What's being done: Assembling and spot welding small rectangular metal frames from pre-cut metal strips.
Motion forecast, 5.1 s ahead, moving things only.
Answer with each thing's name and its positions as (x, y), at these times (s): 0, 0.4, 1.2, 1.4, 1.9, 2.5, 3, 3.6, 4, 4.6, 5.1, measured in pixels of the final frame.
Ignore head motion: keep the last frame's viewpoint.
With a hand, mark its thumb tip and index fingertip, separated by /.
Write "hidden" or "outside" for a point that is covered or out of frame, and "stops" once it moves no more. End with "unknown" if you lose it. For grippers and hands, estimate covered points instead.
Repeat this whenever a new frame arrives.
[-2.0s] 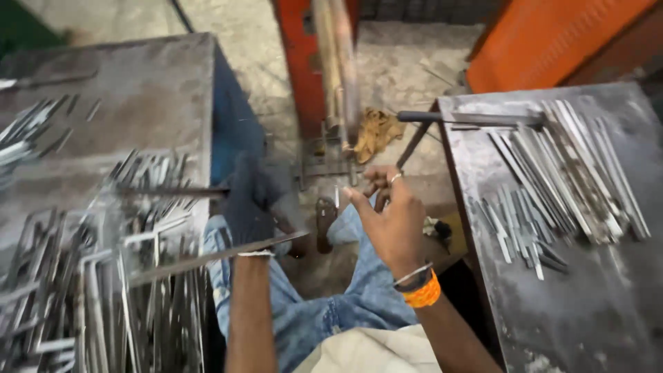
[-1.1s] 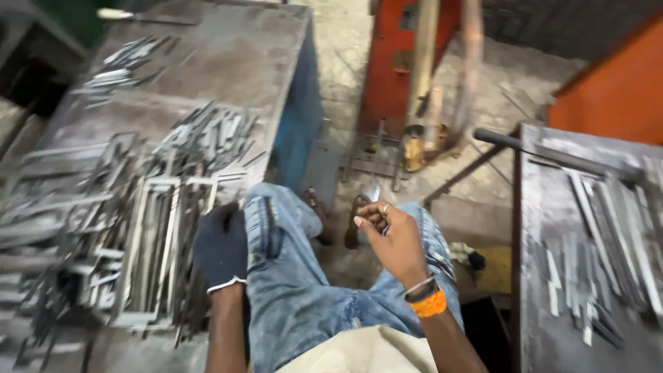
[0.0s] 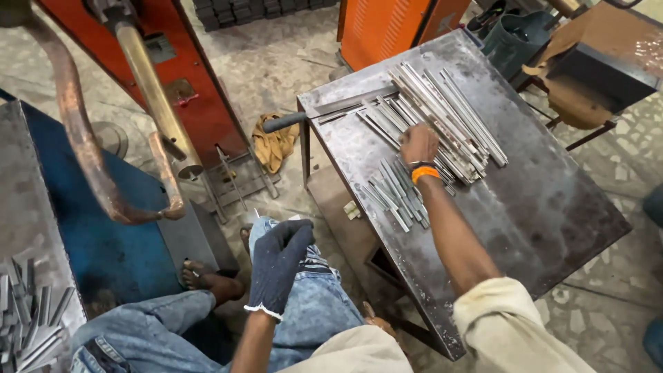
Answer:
long metal strip: hidden (283, 195) (138, 310) (79, 333) (32, 330) (32, 311) (41, 313) (176, 269) (196, 269) (250, 265) (273, 211)
short metal strip: hidden hidden (321, 210) (249, 250) (192, 246) (181, 229) (192, 236) (243, 235) (275, 254) (320, 266) (359, 233)
left hand: (307, 232)/(310, 226) (303, 204)/(308, 196) (188, 265)/(183, 269) (151, 275)/(140, 284) (126, 265)/(113, 270) (123, 248)/(111, 253) (132, 247)/(123, 252) (141, 306)/(143, 292) (57, 305)/(55, 298) (69, 281)/(72, 286) (110, 272)/(104, 248)
right hand: (403, 141)/(405, 140) (324, 225)/(323, 217) (318, 206)/(329, 189) (245, 251)/(243, 220) (191, 252)/(184, 221) (180, 238)/(175, 207) (193, 244)/(200, 181) (197, 286)/(173, 259) (174, 285)/(146, 272) (229, 276)/(210, 262) (240, 216)/(234, 194)

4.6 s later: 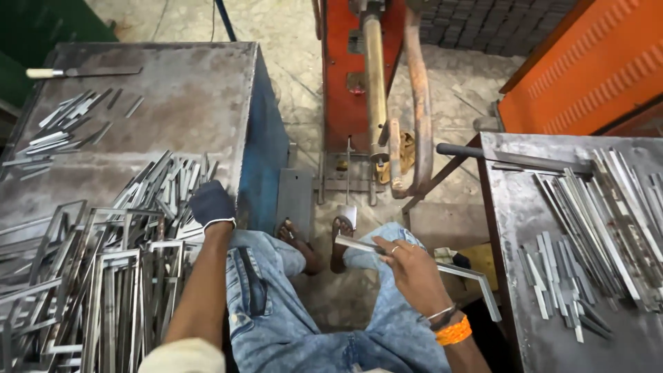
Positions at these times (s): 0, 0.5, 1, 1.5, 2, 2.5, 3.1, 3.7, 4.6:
long metal strip: (409, 259) (504, 230) (513, 220) (513, 217) (518, 212) (477, 243) (388, 242) (342, 255) (356, 313)
short metal strip: (489, 297) (613, 299) (635, 281) (629, 276) (641, 269) (538, 190) (479, 270) (412, 331) outside
short metal strip: hidden (326, 197) (390, 203) (395, 205) (400, 204) (385, 282) (330, 186) (321, 154) (378, 192)
long metal strip: hidden hidden hidden hidden hidden hidden hidden (602, 151) (418, 305)
left hand: (220, 189)/(219, 194) (328, 210)/(325, 187) (394, 208)/(389, 189) (397, 203)/(393, 186) (401, 201)/(395, 183) (447, 279)/(458, 286) (395, 234)/(401, 227) (342, 244)/(340, 235) (365, 298)/(348, 253)
right hand: (384, 258)/(375, 238) (463, 218)/(471, 197) (446, 212)/(451, 191) (446, 210)/(451, 194) (452, 202)/(462, 191) (503, 224)/(477, 219) (541, 220)/(544, 221) (589, 182)/(598, 183) (407, 285)/(417, 243)

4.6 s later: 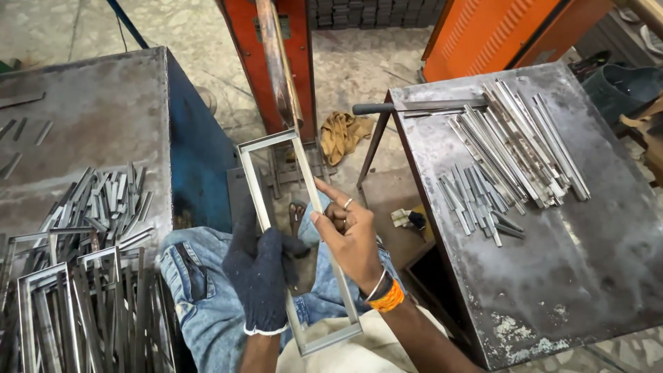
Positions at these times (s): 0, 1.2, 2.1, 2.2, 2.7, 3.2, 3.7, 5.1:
long metal strip: (271, 249) (268, 238) (392, 169) (393, 170) (391, 172) (396, 176) (387, 189) (384, 194)
short metal strip: (331, 339) (328, 333) (466, 120) (470, 123) (470, 128) (470, 129) (467, 145) (460, 154)
short metal strip: (267, 141) (263, 134) (296, 160) (296, 159) (296, 157) (301, 166) (292, 177) (295, 185)
long metal strip: (325, 230) (323, 224) (380, 117) (382, 118) (383, 122) (386, 126) (379, 139) (378, 145)
left hand: (274, 231)/(256, 200) (273, 225)/(261, 197) (308, 160)/(289, 142) (301, 155)/(291, 138) (298, 152)/(289, 137) (302, 163)/(291, 146) (297, 171)/(277, 151) (275, 175)/(293, 167)
right hand: (313, 216)/(316, 180) (313, 211)/(316, 175) (332, 139)/(319, 125) (333, 140)/(317, 123) (335, 140)/(315, 126) (333, 146)/(320, 136) (331, 155)/(313, 143) (328, 159)/(314, 145)

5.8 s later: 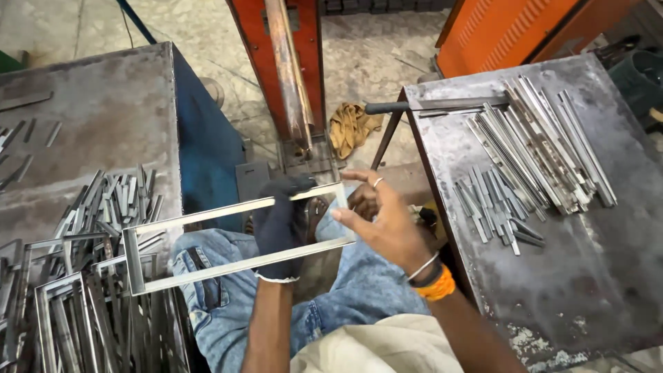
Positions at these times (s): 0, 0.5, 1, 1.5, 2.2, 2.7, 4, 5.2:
long metal strip: (247, 265) (239, 258) (235, 242) (234, 242) (236, 242) (141, 267) hidden hidden
short metal strip: (133, 261) (126, 265) (117, 249) (118, 248) (128, 252) hidden hidden hidden
short metal strip: (345, 211) (331, 194) (321, 177) (322, 175) (317, 180) hidden hidden hidden
long metal strip: (234, 209) (220, 206) (209, 191) (209, 190) (211, 195) (147, 241) hidden hidden
left hand: (285, 187)/(295, 190) (216, 177)/(250, 207) (202, 157)/(236, 191) (206, 152)/(237, 189) (209, 159)/(240, 195) (184, 211)/(188, 222) (396, 197)/(393, 188) (361, 191)/(360, 187)
right hand: (336, 214)/(341, 177) (317, 195)/(329, 161) (311, 174)/(316, 154) (312, 168)/(316, 148) (311, 168)/(320, 152) (287, 212)/(301, 203) (468, 156)/(472, 157) (496, 161)/(500, 161)

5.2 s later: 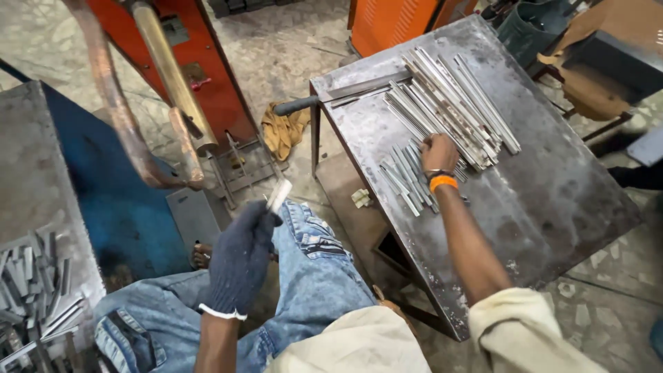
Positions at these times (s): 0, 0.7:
long metal strip: (259, 223) (186, 281)
left hand: (266, 218)/(267, 211) (225, 244)/(226, 230)
right hand: (421, 143)/(425, 143) (435, 125)/(438, 128)

